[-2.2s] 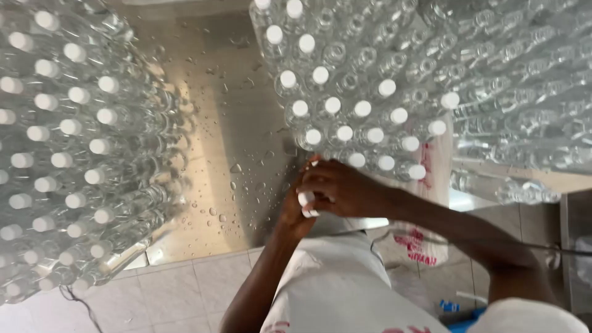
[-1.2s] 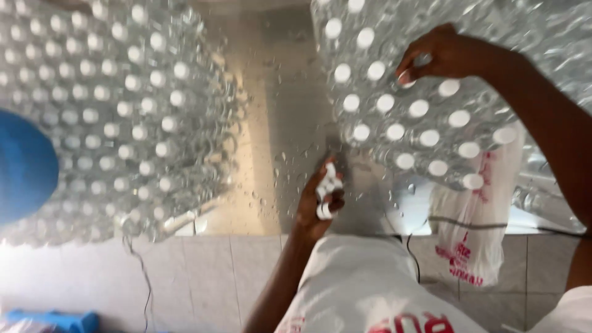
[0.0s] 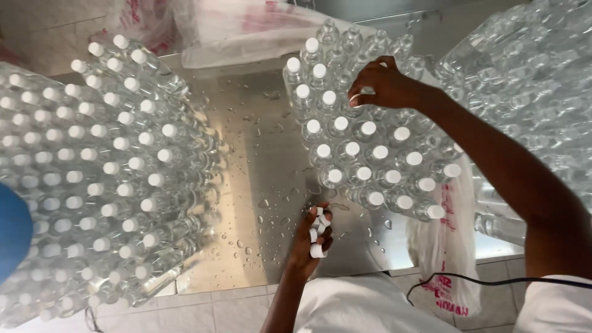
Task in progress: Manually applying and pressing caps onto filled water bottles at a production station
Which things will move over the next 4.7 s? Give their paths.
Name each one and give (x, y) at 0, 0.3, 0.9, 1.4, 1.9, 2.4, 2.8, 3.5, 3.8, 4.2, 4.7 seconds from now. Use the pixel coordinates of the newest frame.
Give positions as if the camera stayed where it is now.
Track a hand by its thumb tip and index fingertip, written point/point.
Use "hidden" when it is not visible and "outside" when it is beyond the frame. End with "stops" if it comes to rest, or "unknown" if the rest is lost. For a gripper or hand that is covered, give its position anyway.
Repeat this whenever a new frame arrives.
handful of white caps: (319, 232) (318, 219) (331, 212) (308, 228) (313, 202) (321, 196) (312, 221) (288, 234) (314, 221) (343, 234) (343, 233)
white bottle cap: hidden hidden (331, 179) (348, 76) stops
white bottle cap: hidden hidden hidden hidden hidden hidden (375, 132) (384, 105) (383, 105) (388, 105) (388, 105)
white bottle cap: hidden hidden hidden hidden hidden hidden hidden hidden hidden (349, 212) (438, 141)
left hand: (314, 209)/(327, 205) (310, 197)/(331, 191) (318, 183)/(342, 187) (290, 201)/(309, 212) (291, 177)/(310, 191) (301, 171)/(319, 181) (291, 200)/(308, 209) (274, 218)/(286, 223) (300, 206)/(318, 210) (336, 199)/(363, 203) (347, 220)/(361, 210)
right hand: (350, 105)/(351, 101) (350, 105)/(348, 101) (331, 189)/(326, 180) (348, 78)/(342, 74) (346, 75)/(343, 70) (333, 214)/(332, 202) (385, 136)/(379, 127) (380, 99)/(377, 99) (383, 101)/(380, 98) (344, 219)/(345, 206) (432, 144)/(438, 134)

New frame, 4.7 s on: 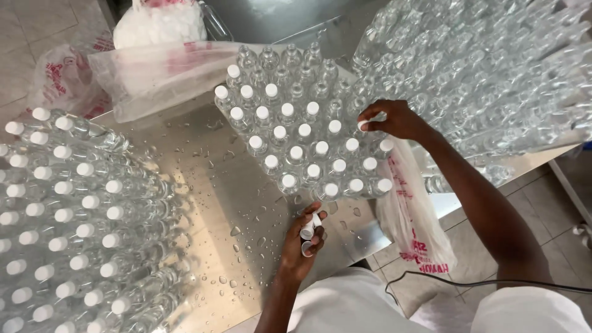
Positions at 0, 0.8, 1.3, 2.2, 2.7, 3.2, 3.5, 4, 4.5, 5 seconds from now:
handful of white caps: (310, 232) (335, 211) (348, 205) (338, 197) (341, 200) (330, 200) (338, 185) (337, 191) (315, 213) (321, 179)
white bottle cap: hidden hidden (387, 107) (385, 89) stops
white bottle cap: hidden hidden hidden hidden (365, 94) (366, 78) stops
white bottle cap: hidden hidden hidden hidden hidden hidden hidden (354, 118) (360, 102) (358, 94)
left hand: (309, 219)/(320, 206) (332, 187)/(352, 188) (348, 182)/(362, 183) (343, 181)/(343, 184) (341, 171)/(355, 172) (332, 190)/(333, 185) (336, 170)/(341, 168) (342, 158)/(338, 150) (304, 178)/(313, 175) (298, 158)/(308, 153)
right hand: (362, 129)/(364, 119) (350, 171)/(341, 152) (380, 118)/(380, 103) (380, 92)/(380, 80) (363, 103)/(360, 91) (360, 84)/(359, 84) (364, 91)/(361, 75) (356, 133)/(346, 120) (357, 107)/(353, 101) (347, 136)/(348, 122)

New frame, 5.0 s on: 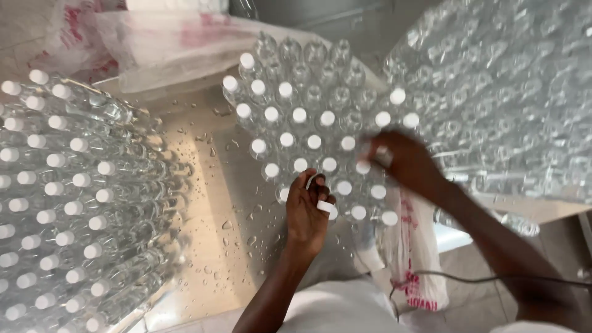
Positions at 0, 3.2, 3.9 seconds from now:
handful of white caps: hidden outside (298, 204)
left hand: (303, 174)/(315, 170) outside (305, 190)/(306, 181)
right hand: (362, 160)/(366, 143) (301, 201)/(287, 190) (346, 150)/(338, 142)

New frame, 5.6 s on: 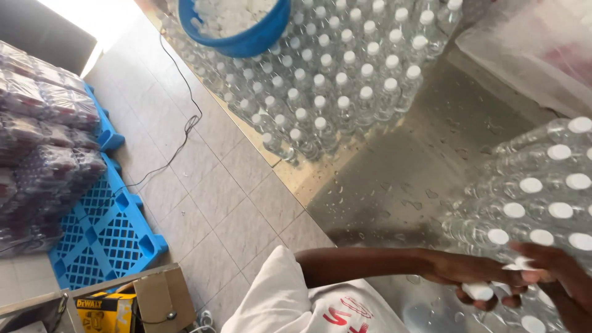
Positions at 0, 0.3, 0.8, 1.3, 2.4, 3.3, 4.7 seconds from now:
handful of white caps: (481, 291) (441, 282) (383, 236) (421, 241) (521, 272) (544, 258) (522, 242)
white bottle cap: (523, 265) (482, 265) outside outside outside stops
left hand: (520, 269)/(535, 284) (472, 268)/(476, 292) (395, 220)/(399, 230) (435, 227)/(434, 241) (554, 255)/(571, 274) (565, 247)/(567, 261) (539, 241)/(536, 239)
right hand: (530, 269)/(505, 250) (485, 274)/(476, 255) outside outside outside outside outside

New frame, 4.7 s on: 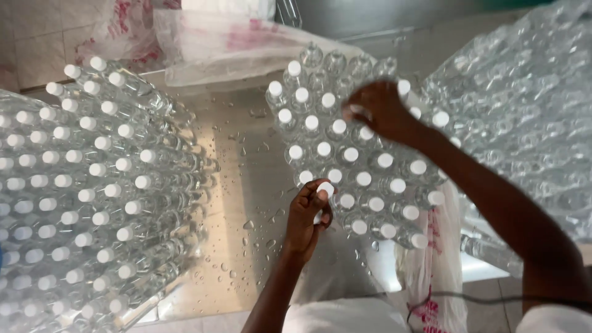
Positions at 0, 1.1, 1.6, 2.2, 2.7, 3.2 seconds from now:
handful of white caps: (323, 199) (320, 212) (340, 181) (306, 210) hidden hidden
white bottle cap: hidden hidden (358, 160) (384, 68) (385, 60) (386, 50)
white bottle cap: hidden hidden hidden hidden (336, 171) (346, 106)
left hand: (326, 192)/(329, 184) (318, 208)/(325, 191) (347, 158)/(343, 140) (310, 208)/(304, 192) (330, 172)/(320, 156) (325, 168)/(322, 156)
right hand: (349, 123)/(342, 113) (368, 86)/(363, 83) (365, 159)/(352, 150) (382, 65)/(380, 63) (377, 70)/(375, 59) (347, 122)/(334, 94)

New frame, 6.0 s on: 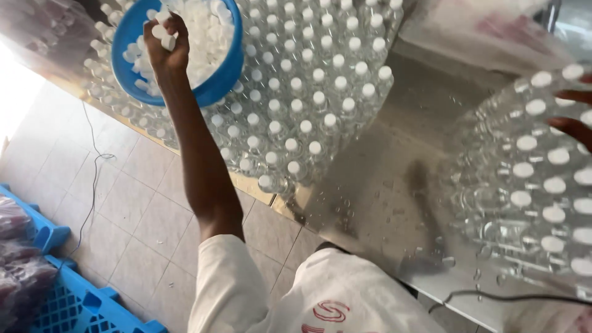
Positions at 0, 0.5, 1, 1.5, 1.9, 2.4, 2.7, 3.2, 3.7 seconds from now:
handful of white caps: (165, 31) (408, 144) (459, 196) (449, 197) (476, 174) (528, 166) (516, 166) (475, 167) (513, 152)
white bottle cap: hidden hidden (539, 171) outside outside outside stops
white bottle cap: hidden hidden hidden hidden hidden (572, 129) outside outside outside
left hand: (156, 18)/(166, 16) (411, 122)/(421, 125) (465, 172)/(465, 183) (450, 175)/(459, 186) (475, 155)/(488, 163) (543, 135)/(552, 143) (524, 139)/(543, 142) (480, 144)/(486, 151) (521, 133)/(525, 133)

